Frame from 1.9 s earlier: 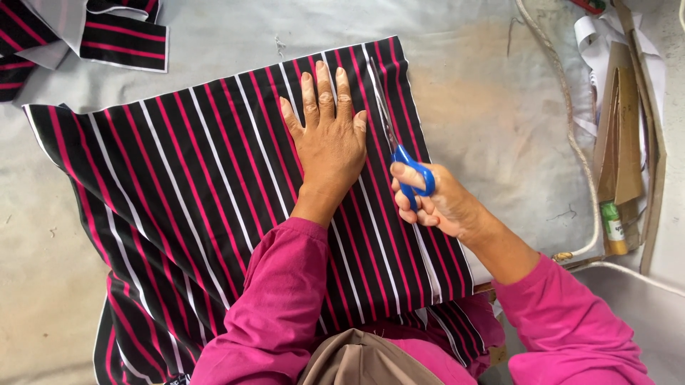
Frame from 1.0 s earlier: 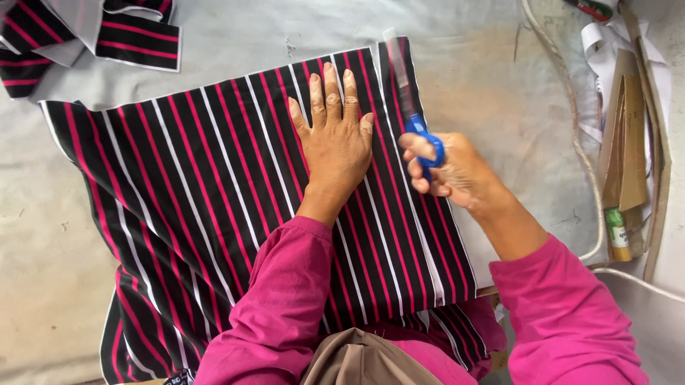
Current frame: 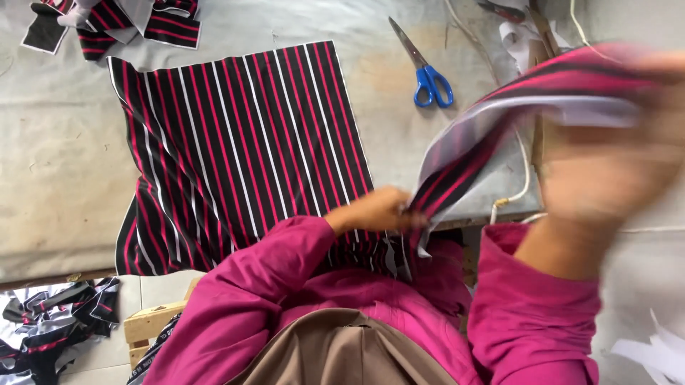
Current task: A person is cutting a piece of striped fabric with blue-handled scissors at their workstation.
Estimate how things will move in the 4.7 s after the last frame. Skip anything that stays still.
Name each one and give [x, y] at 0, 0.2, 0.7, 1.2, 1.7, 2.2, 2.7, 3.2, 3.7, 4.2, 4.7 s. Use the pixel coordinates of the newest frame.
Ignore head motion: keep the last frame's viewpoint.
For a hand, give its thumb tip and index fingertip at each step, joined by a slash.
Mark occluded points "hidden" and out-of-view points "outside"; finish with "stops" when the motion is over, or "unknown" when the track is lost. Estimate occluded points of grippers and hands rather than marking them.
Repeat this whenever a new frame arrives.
blue-handled scissors: [424, 70] [424, 70] [424, 70] [424, 70] [424, 69] [487, 98] stops
large black, pink and white striped fabric: [244, 160] [244, 160] [244, 160] [268, 159] [266, 165] [299, 185] [387, 214] [426, 257] [322, 69] [274, 20] outside
narrow strip of striped fabric: [503, 107] [498, 113] [402, 177] hidden hidden hidden hidden hidden hidden hidden hidden
left hand: [417, 216]/[422, 210] [333, 111]/[337, 98] [395, 190]/[399, 143] [199, 78]/[146, 48] [194, 107]/[133, 93] [274, 120]/[267, 108] [378, 230]/[366, 187] [398, 260]/[401, 217] [246, 63]/[223, 33] [248, 102]/[249, 96] [221, 55]/[221, 58]
right hand: [595, 141]/[595, 138] [602, 165]/[626, 152] [394, 178]/[387, 174] [409, 186]/[406, 176] [413, 94]/[419, 79] [313, 132]/[326, 117] [383, 179]/[388, 158] [419, 246]/[447, 219] [380, 9]/outside [347, 142]/[356, 127] outside/[304, 2]

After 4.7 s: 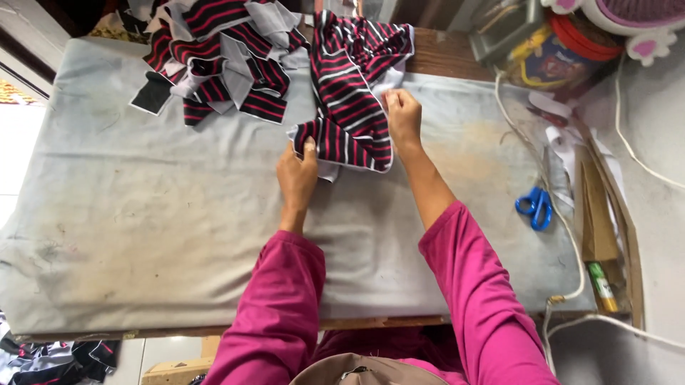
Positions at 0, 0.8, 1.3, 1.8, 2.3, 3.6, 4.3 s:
large black, pink and white striped fabric: [351, 94] [411, 141] [365, 187] [367, 222] [354, 226] [350, 241] [327, 270]
left hand: [309, 139]/[306, 139] [297, 162]/[296, 164] [227, 255]/[219, 245] [225, 325]/[215, 292] [225, 255]/[216, 242] [371, 320]/[370, 312] [446, 267]/[441, 260]
right hand: [387, 95]/[381, 98] [495, 203]/[513, 208] [489, 256]/[497, 240] [494, 285]/[489, 272] [490, 298]/[481, 285] [483, 303]/[477, 291] [518, 222]/[528, 216]

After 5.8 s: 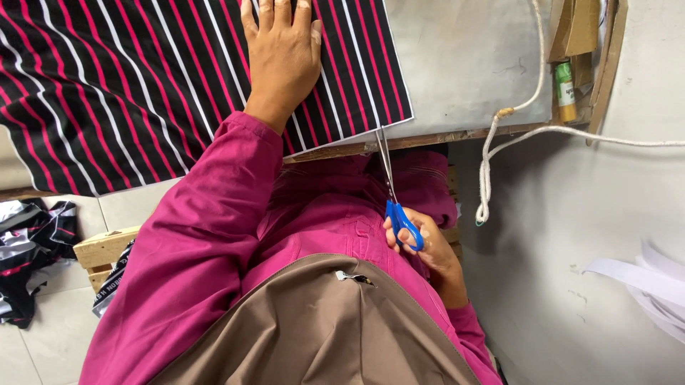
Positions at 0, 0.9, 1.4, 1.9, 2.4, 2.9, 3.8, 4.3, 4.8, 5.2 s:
blue-handled scissors: [393, 200] [386, 187] [385, 180] [381, 169] [381, 160] [378, 149] [377, 127] [380, 102] [376, 76] [367, 54]
large black, pink and white striped fabric: [198, 80] [198, 80] [198, 80] [198, 80] [198, 80] [198, 80] [198, 80] [189, 41] [197, 46] [197, 46]
left hand: [317, 21]/outside [315, 22]/outside [315, 23]/outside [313, 22]/outside [314, 22]/outside [315, 21]/outside [317, 8]/outside outside outside outside
right hand: [401, 232]/[385, 227] [392, 215]/[383, 217] [391, 205]/[382, 210] [388, 195]/[380, 201] [389, 186]/[384, 195] [387, 175]/[385, 185] [392, 151]/[385, 169] [383, 138]/[384, 152] [379, 129]/[387, 140] [374, 110]/[381, 121]

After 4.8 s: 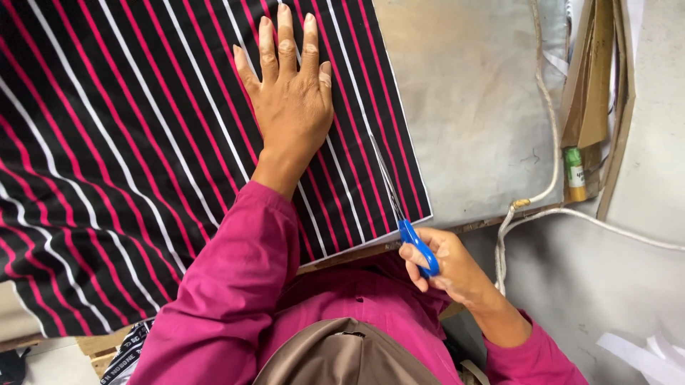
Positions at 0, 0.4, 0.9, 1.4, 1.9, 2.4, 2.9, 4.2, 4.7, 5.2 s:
blue-handled scissors: [402, 218] [399, 203] [397, 192] [395, 182] [389, 165] [382, 140] [371, 111] [352, 77] [344, 44] [335, 23]
left hand: [324, 65]/[311, 18] [323, 61]/[307, 13] [322, 61]/[302, 12] [321, 61]/[300, 11] [321, 61]/[300, 11] [321, 62]/[298, 10] stops
right hand: [401, 250]/[409, 259] [395, 233]/[403, 243] [392, 221]/[401, 231] [387, 209]/[397, 220] [385, 191]/[388, 203] [375, 167]/[376, 181] [362, 132]/[362, 155] [337, 81]/[349, 110] [329, 48]/[340, 87] [316, 23]/[329, 66]

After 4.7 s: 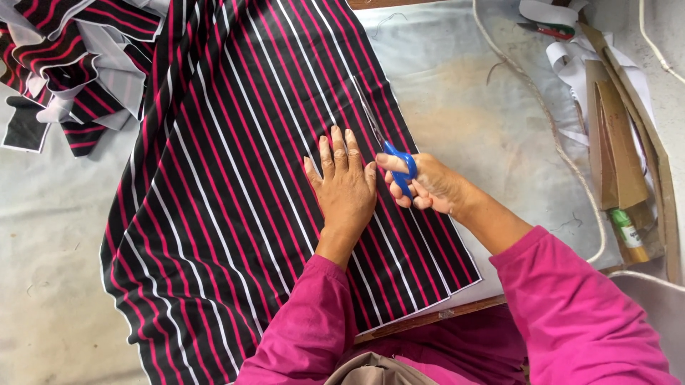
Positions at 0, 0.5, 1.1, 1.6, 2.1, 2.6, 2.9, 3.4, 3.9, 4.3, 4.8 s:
blue-handled scissors: [386, 145] [378, 133] [370, 110] [364, 97] [465, 94] [465, 94] [465, 94] [465, 94] [478, 124] [476, 277] [444, 260]
large black, pink and white striped fabric: [278, 190] [278, 190] [278, 190] [278, 190] [278, 190] [278, 203] [310, 213] [308, 208] stops
left hand: [374, 165]/[349, 133] [375, 164]/[349, 132] [377, 165]/[349, 132] [377, 166]/[349, 131] [347, 163]/[332, 136] [156, 223]/[129, 210] [212, 349]/[186, 337] [311, 206]/[309, 202] [359, 138]/[342, 109] [355, 134]/[337, 105] [354, 129]/[336, 100]
right hand: [377, 154]/[386, 178] [367, 139]/[377, 163] [362, 117]/[373, 145] [352, 105]/[367, 129] [459, 160]/[474, 142] [413, 262]/[419, 258] [473, 340]/[483, 330] [499, 162]/[503, 163] [489, 157]/[490, 156] [483, 305]/[489, 314] [453, 286]/[450, 300]

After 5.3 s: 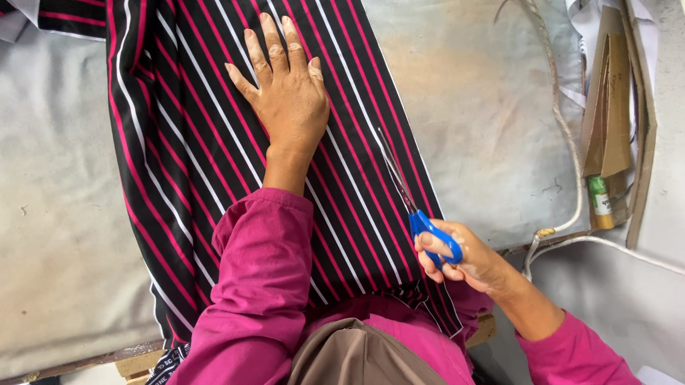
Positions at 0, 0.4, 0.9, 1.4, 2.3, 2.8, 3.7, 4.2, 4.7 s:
blue-handled scissors: [414, 211] [409, 202] [402, 183] [392, 165] [376, 123] [366, 100] [352, 63] [478, 43] [478, 43]
left hand: [312, 60]/[285, 18] [314, 62]/[285, 20] [313, 61]/[284, 18] [311, 60]/[280, 17] [312, 59]/[279, 17] [311, 59]/[278, 16] [313, 58]/[279, 16] [307, 73]/[276, 30] [122, 224]/[108, 231]
right hand: [419, 239]/[423, 249] [409, 230]/[419, 240] [402, 209]/[410, 220] [391, 189]/[399, 202] [368, 145]/[379, 161] [354, 121]/[368, 139] [337, 87]/[353, 108] [446, 168]/[466, 142] [415, 253]/[434, 250]

